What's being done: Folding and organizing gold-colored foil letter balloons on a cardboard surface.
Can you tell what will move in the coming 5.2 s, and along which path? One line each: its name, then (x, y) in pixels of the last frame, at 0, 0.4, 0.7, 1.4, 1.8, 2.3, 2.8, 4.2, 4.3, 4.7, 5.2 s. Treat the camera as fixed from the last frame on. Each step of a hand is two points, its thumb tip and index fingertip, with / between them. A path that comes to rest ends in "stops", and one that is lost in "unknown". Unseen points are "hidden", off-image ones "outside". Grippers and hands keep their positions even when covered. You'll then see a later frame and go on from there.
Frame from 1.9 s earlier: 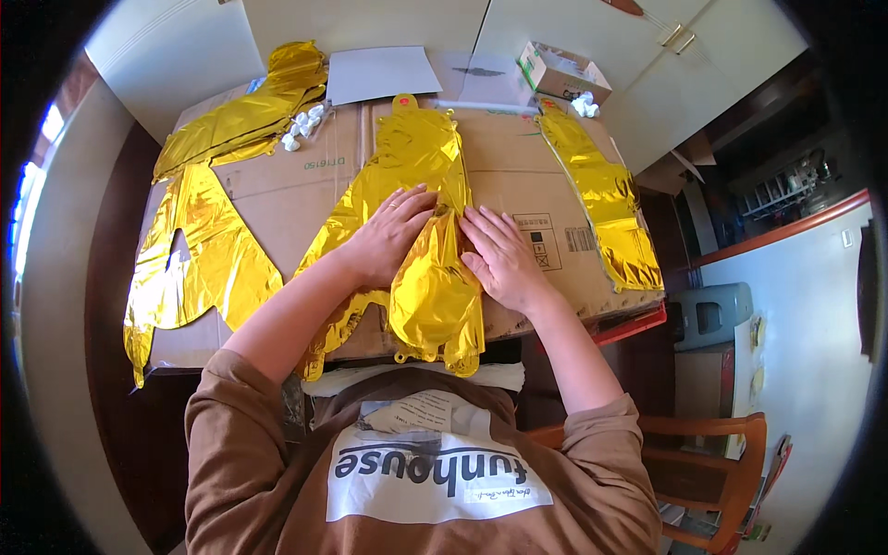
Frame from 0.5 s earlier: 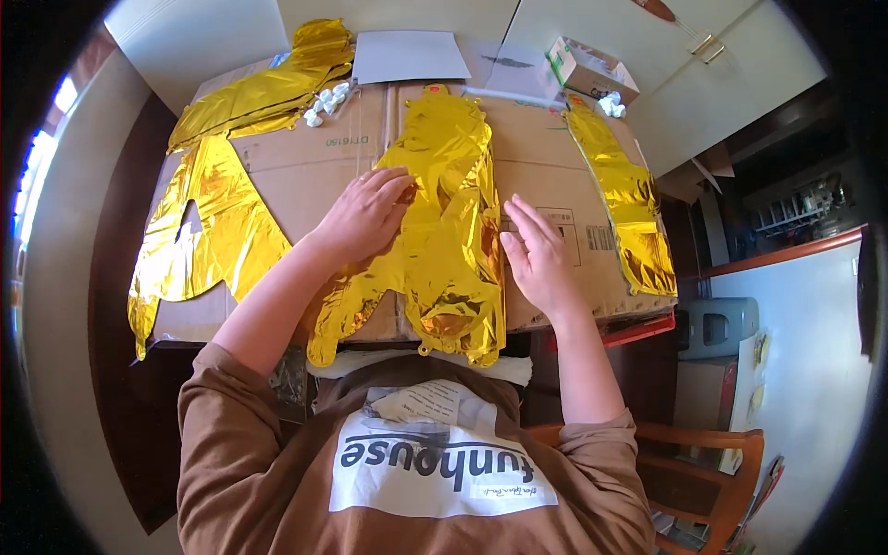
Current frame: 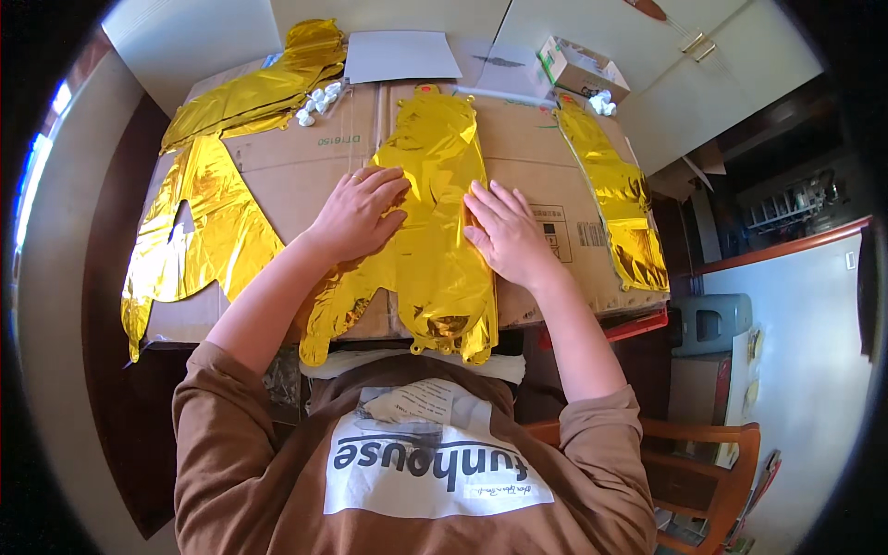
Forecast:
right hand: (468, 229)/(472, 195) (437, 325)/(435, 279) (449, 300)/(454, 285) (580, 271)/(567, 264) (565, 274)/(565, 275) (567, 274)/(570, 275) (543, 254)/(552, 265) (577, 258)/(580, 270) (573, 262)/(578, 272) (575, 262)/(580, 276) (553, 252)/(554, 260)

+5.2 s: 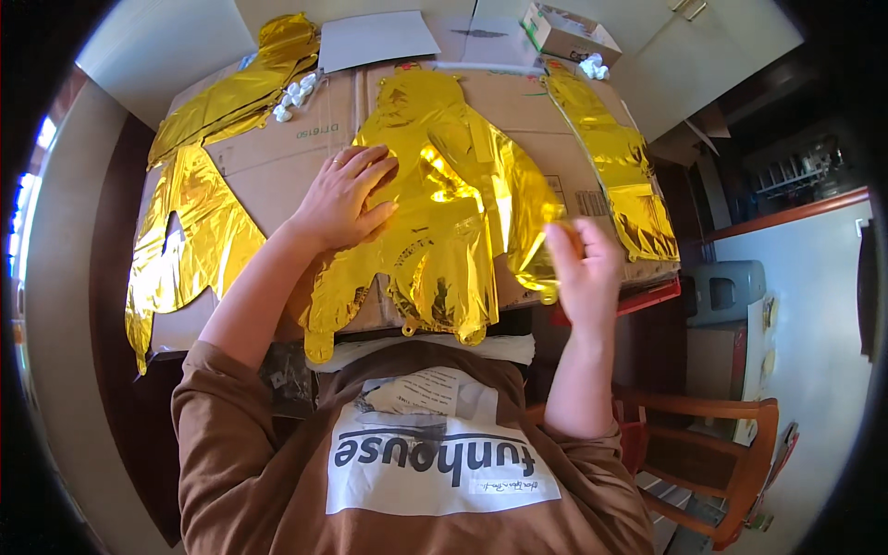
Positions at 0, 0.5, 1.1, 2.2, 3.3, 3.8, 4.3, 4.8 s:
right hand: (548, 226)/(550, 234) (481, 229)/(474, 217) (460, 208)/(458, 173) (470, 189)/(464, 159) (474, 201)/(470, 165) (498, 295)/(487, 257) (466, 207)/(466, 172) (475, 225)/(475, 185)

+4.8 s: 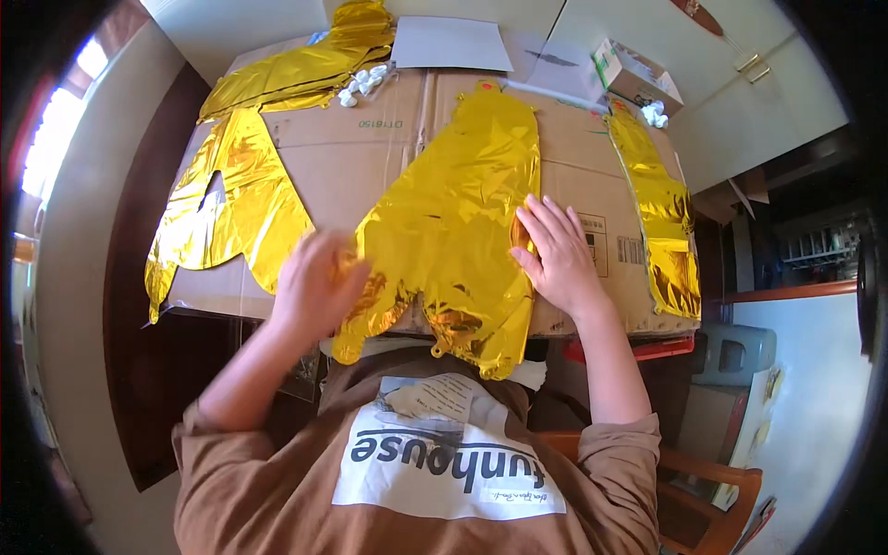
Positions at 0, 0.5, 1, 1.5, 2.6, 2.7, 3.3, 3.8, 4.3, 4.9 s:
gold foil letter balloon: (465, 222) (462, 235) (487, 232) (488, 229) (487, 223) (487, 222) (485, 225) (485, 227) (483, 229) (488, 211)
left hand: (371, 266)/(357, 254) (366, 337)/(371, 320) (458, 309)/(467, 297) (448, 216)/(461, 175) (440, 191)/(445, 148) (441, 181)/(445, 142) (443, 174)/(446, 136) (443, 172)/(446, 134) (446, 173)/(448, 137) (467, 235)/(464, 178)
right hand: (517, 249)/(524, 209) (520, 257)/(526, 215) (518, 254)/(521, 215) (520, 254)/(523, 216) (438, 292)/(436, 251) (438, 292)/(436, 251) (437, 330)/(432, 289) (440, 350)/(428, 309) (507, 256)/(511, 216) (521, 197)/(526, 165)

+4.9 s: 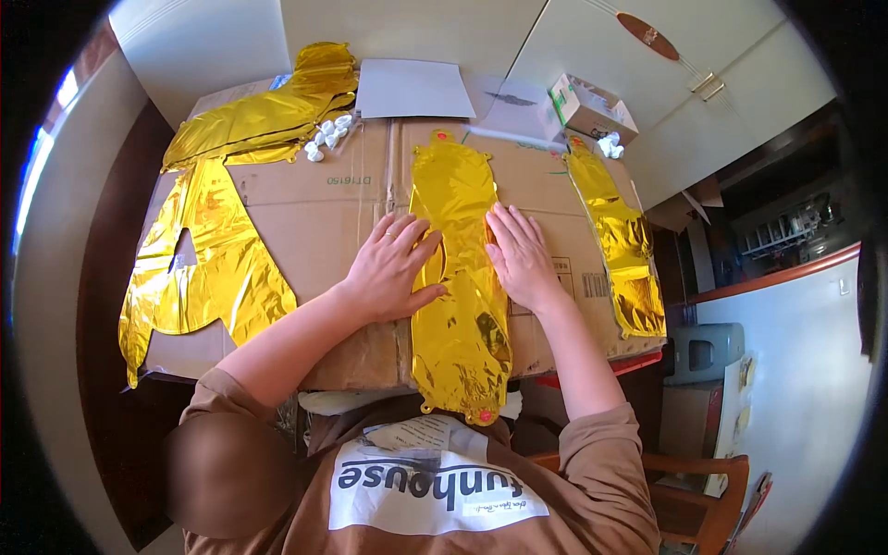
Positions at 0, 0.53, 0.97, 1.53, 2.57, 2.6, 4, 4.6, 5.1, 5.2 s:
gold foil letter balloon: (459, 264) (458, 264) (458, 267) (457, 262) (460, 266) (460, 265) (454, 253) (446, 249) stops
FALL printed card with white back: (412, 87) (412, 87) (412, 87) (412, 87) (412, 87) (412, 87) (412, 87) (412, 87) (404, 83) (368, 72)
left hand: (442, 289)/(435, 233) (422, 281)/(429, 231) (417, 304)/(424, 261) (406, 219)/(408, 195) (475, 342)/(498, 318) (475, 342)/(498, 319) (422, 286)/(424, 244) (424, 287)/(425, 247) (409, 255)/(406, 221) (367, 218)/(355, 187)
right hand: (489, 246)/(493, 214) (441, 358)/(438, 307) (425, 359)/(421, 319) (423, 358)/(417, 322) (501, 285)/(494, 262) (500, 280)/(493, 257) (492, 306)/(488, 270) (427, 116)/(430, 93) (433, 105)/(431, 105) (428, 103)/(428, 97)

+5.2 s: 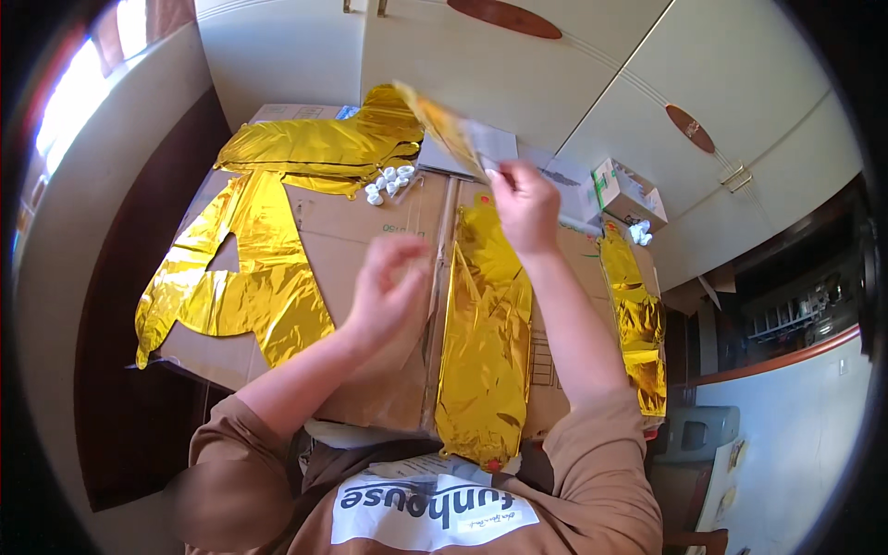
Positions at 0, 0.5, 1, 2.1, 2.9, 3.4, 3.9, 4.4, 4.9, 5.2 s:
gold foil letter balloon: (487, 330) (487, 330) (487, 330) (542, 363) (634, 413) (539, 412) (513, 444) (517, 437) (520, 421) (523, 417)
FALL printed card with white back: (447, 132) (457, 385) (510, 361) (495, 396) (587, 347) (529, 379) (503, 392) (504, 392) (511, 390) (512, 389)
left hand: (424, 274)/(417, 242) (368, 372)/(402, 357) (432, 307)/(434, 276) (472, 380)/(493, 365) (494, 350)/(509, 321) (452, 369)/(461, 347) (462, 420)/(467, 405) (468, 448)/(474, 430) (464, 446)/(476, 432) (461, 444)/(473, 435)
right hand: (497, 177)/(497, 171) (521, 413)/(515, 402) (541, 404)/(535, 394) (512, 478)/(504, 468) (635, 382)/(634, 385) (511, 434)/(517, 429) (547, 423)/(558, 405) (538, 438)/(541, 415) stops

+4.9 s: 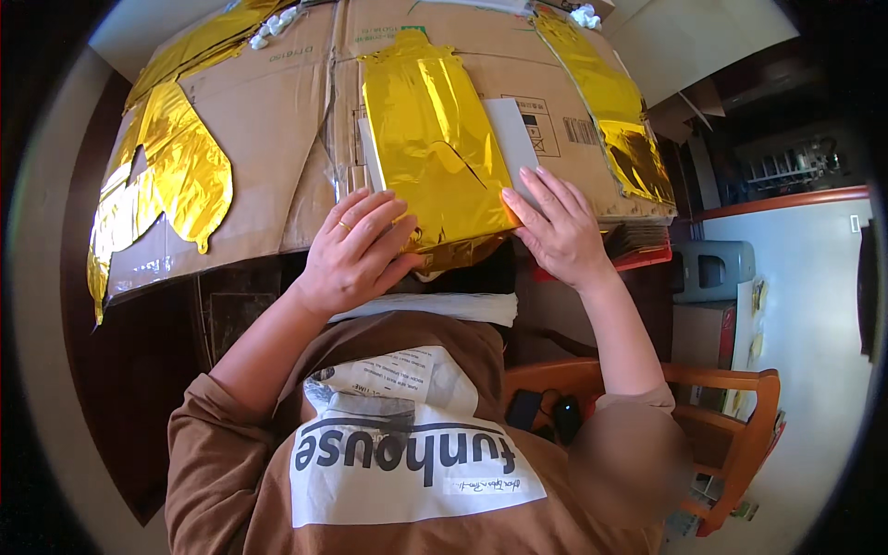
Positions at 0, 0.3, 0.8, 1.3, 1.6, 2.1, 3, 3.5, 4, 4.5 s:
gold foil letter balloon: (434, 155) (437, 152) (441, 155) (458, 146) (457, 143) (457, 141) outside (436, 103) (445, 97) (444, 102)
FALL printed card with white back: (451, 166) (452, 165) (458, 172) (467, 165) (466, 161) (466, 160) outside (442, 131) (452, 131) (452, 131)
left hand: (411, 255)/(412, 223) (407, 255)/(412, 231) (414, 270)/(421, 235) (408, 247)/(417, 223) (407, 242)/(416, 220) (405, 239)/(416, 216) (358, 28)/(395, 8) (374, 203)/(392, 183) (370, 164)/(386, 147) (384, 70)/(390, 59)
right hand: (520, 229)/(507, 192) (515, 233)/(506, 192) (519, 235)/(516, 195) (521, 234)/(515, 200) (520, 230)/(512, 200) (524, 225)/(512, 198) (597, 53)/(593, 23) (502, 203)/(499, 166) (385, 253)/(387, 183) (389, 255)/(385, 187)

